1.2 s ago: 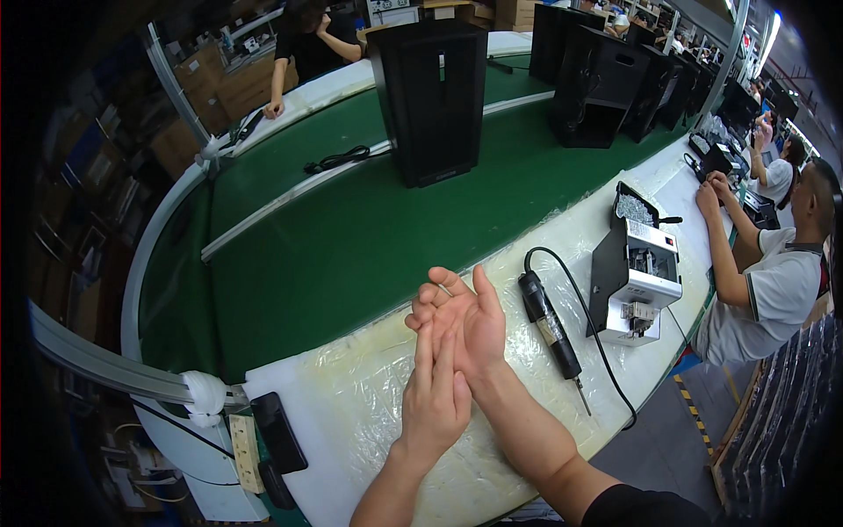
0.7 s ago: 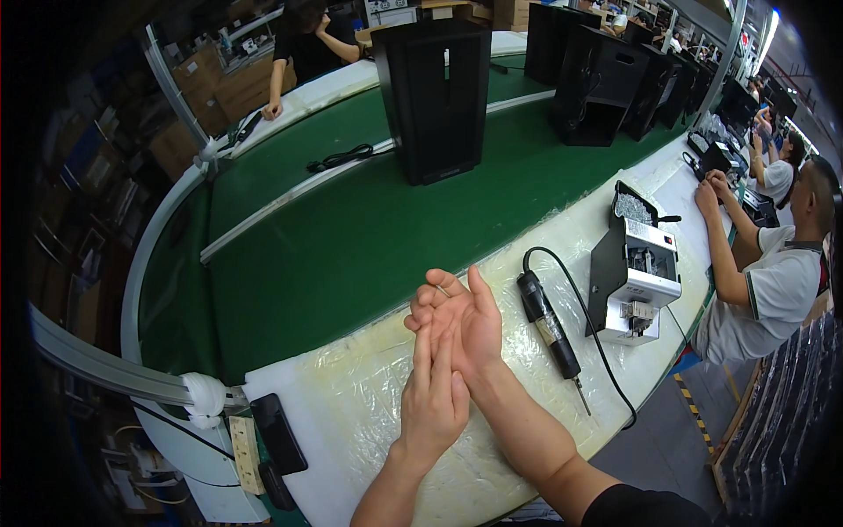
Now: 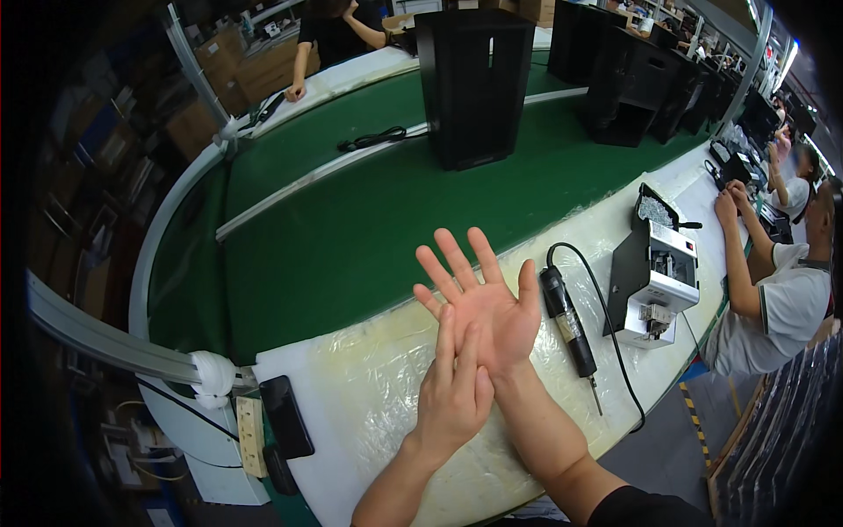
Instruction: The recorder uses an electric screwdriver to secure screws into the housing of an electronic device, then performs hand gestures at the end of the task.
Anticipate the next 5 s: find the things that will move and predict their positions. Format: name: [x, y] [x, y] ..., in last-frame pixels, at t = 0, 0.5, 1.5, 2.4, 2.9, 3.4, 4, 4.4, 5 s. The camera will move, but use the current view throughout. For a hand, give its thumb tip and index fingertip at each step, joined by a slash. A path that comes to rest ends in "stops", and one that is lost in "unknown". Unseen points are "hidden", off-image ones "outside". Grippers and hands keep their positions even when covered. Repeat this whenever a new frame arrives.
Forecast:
left hand: [475, 368]/[471, 324] [466, 373]/[467, 347] [411, 363]/[425, 352] [391, 357]/[410, 345] [434, 362]/[417, 328] [442, 362]/[426, 319] [363, 338]/[392, 299] [345, 337]/[397, 301] [299, 348]/[333, 291]
right hand: [529, 260]/[472, 227] [540, 261]/[475, 223] [524, 259]/[516, 310] [521, 259]/[510, 306] [508, 270]/[473, 317] [509, 266]/[479, 307] [512, 262]/[489, 290] [507, 263]/[487, 292] [390, 357]/[389, 323]

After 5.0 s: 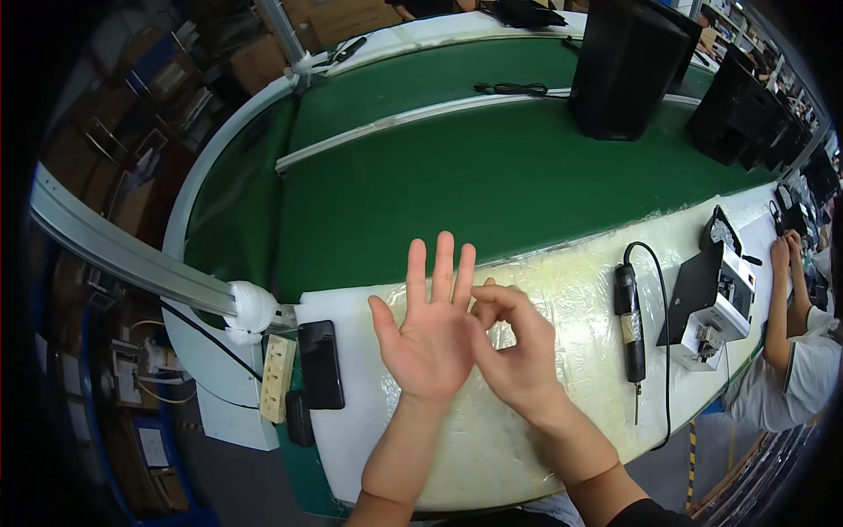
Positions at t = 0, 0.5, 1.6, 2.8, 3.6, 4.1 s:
right hand: [468, 321]/[480, 285] [462, 321]/[482, 261] [451, 336]/[469, 273] [500, 310]/[520, 251] [494, 306]/[539, 243] [521, 297]/[532, 285]

